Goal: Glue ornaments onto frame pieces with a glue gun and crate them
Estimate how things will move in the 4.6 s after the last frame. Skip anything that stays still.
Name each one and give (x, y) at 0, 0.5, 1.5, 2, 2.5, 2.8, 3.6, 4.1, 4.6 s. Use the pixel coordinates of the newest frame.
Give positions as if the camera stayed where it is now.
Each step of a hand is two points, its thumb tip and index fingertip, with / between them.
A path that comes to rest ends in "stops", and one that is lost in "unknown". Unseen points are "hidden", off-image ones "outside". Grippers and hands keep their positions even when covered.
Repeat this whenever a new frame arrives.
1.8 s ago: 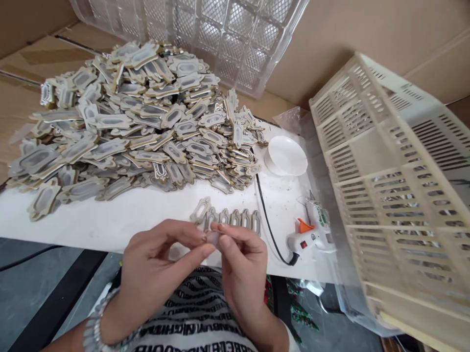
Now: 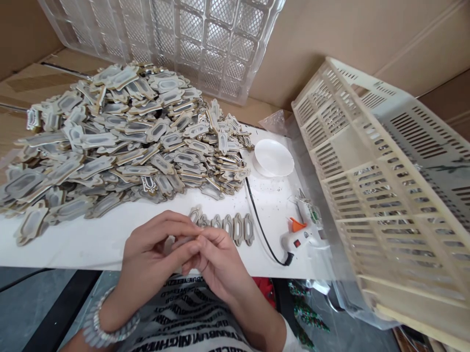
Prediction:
stack of translucent oval inserts: hidden hidden (179, 247) (178, 249) (177, 253) (183, 248) (201, 249) (189, 257) (196, 270)
left hand: (199, 235)/(201, 234) (196, 245)/(192, 237) (194, 244)/(197, 232) (196, 265)/(192, 229) (191, 260)/(190, 242) (192, 259)/(191, 227) (211, 254)/(206, 239) (199, 266)/(195, 241) (201, 281)/(190, 234)
right hand: (197, 237)/(183, 246) (188, 245)/(175, 253) (186, 243)/(187, 254) (192, 248)/(185, 253) (187, 263)/(180, 264) (190, 260)/(184, 272) (217, 224)/(213, 236) (211, 269)/(213, 246) (177, 306)/(184, 253)

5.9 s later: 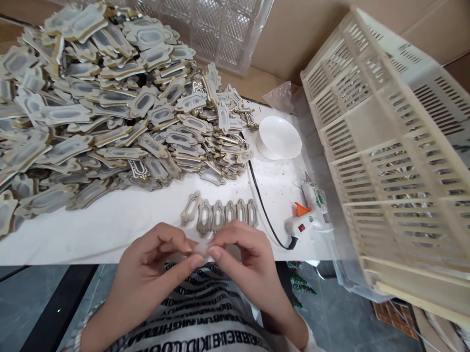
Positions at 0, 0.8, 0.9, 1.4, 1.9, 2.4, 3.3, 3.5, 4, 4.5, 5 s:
stack of translucent oval inserts: (200, 248) (179, 244) (180, 245) (182, 240) (181, 239) (183, 244) hidden hidden hidden hidden (198, 250)
translucent oval insert: hidden hidden hidden hidden (189, 235) (206, 220) hidden hidden (202, 221) stops
left hand: (196, 253)/(187, 254) (181, 249)/(166, 256) (179, 248)/(165, 255) (186, 248)/(163, 254) (182, 245)/(163, 253) (179, 250)/(180, 251) (179, 259)/(197, 257) (176, 261)/(192, 260) (176, 260)/(184, 256) (181, 258)/(187, 252) (199, 256)/(193, 243)
right hand: (206, 248)/(208, 260) (194, 202)/(192, 209) (194, 202)/(193, 209) (191, 231)/(194, 237) (190, 233)/(189, 246) (213, 214)/(210, 222) (199, 221)/(192, 219) (195, 224)/(185, 220) (219, 218)/(201, 218) (224, 220)/(201, 215) (193, 246)/(205, 253)

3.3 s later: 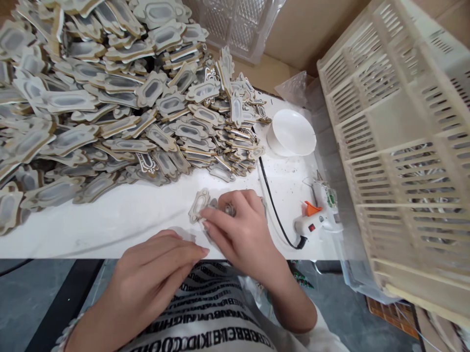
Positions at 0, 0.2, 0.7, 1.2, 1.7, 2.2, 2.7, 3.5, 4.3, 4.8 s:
stack of translucent oval inserts: hidden hidden hidden hidden (210, 249) (210, 239) (209, 239) (201, 235) (213, 237) (208, 237)
translucent oval insert: hidden hidden hidden hidden hidden hidden (227, 239) (228, 218) stops
left hand: (189, 256)/(209, 256) (186, 258)/(203, 258) (186, 257)/(195, 254) (191, 255)/(198, 250) (210, 254)/(206, 242) (204, 245)/(195, 239) (209, 241)/(195, 239) (199, 239)/(184, 234) (209, 241)/(194, 236) (210, 240)/(194, 237)
right hand: (209, 218)/(201, 216) (204, 221)/(194, 217) (229, 215)/(210, 215) (234, 217)/(211, 211) (206, 245)/(217, 252) (221, 238)/(224, 252) (234, 229)/(235, 242) (233, 213)/(232, 212) (226, 228)/(227, 239) (246, 206)/(247, 217)

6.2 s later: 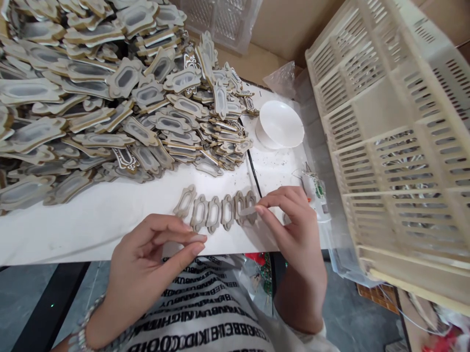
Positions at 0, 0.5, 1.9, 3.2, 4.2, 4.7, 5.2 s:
left hand: (207, 242)/(186, 231) (203, 240)/(185, 229) (197, 239)/(205, 240) (191, 237)/(202, 237) unknown
right hand: (254, 205)/(253, 215) (244, 199)/(241, 202) (261, 203)/(261, 212) (268, 210)/(249, 204) (259, 219)/(253, 204) (263, 228)/(254, 219) (294, 223)/(286, 211)

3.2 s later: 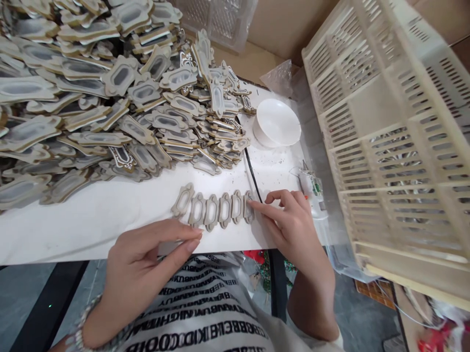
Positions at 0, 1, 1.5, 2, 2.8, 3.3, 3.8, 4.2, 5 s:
white hot glue gun with orange trigger: (314, 196) (314, 196) (314, 196) (314, 196) (317, 198) (390, 219) (366, 223) (322, 200) (349, 151)
ornate grey frame piece: (183, 200) (183, 200) (183, 200) (183, 200) (183, 200) (183, 200) (183, 200) (177, 200) (254, 186)
right hand: (266, 208)/(247, 202) (257, 216)/(251, 201) (261, 225)/(252, 216) (292, 220)/(284, 208) (312, 242)/(305, 242) (340, 225)/(311, 201) (310, 205)/(307, 200) (287, 192)/(282, 185) (285, 164)/(274, 169)

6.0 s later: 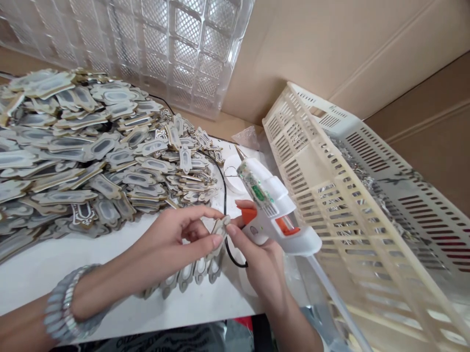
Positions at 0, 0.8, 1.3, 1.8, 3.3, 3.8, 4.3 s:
white hot glue gun with orange trigger: (273, 208) (265, 207) (266, 207) (256, 208) (268, 210) (250, 257) (238, 255)
ornate grey frame piece: (219, 231) (212, 243) (215, 238) (215, 237) (215, 226) (180, 193) (179, 194)
left hand: (224, 236)/(224, 223) (224, 234)/(224, 224) (224, 248)/(221, 225) (226, 244)/(225, 229) (218, 223)/(215, 207) (181, 193)/(175, 168) (180, 194)/(174, 167)
right hand: (226, 225)/(233, 206) (223, 227)/(227, 209) (224, 223)/(226, 205) (218, 226)/(220, 207) (228, 222)/(230, 232) (242, 236)/(232, 237) (235, 238)/(224, 238)

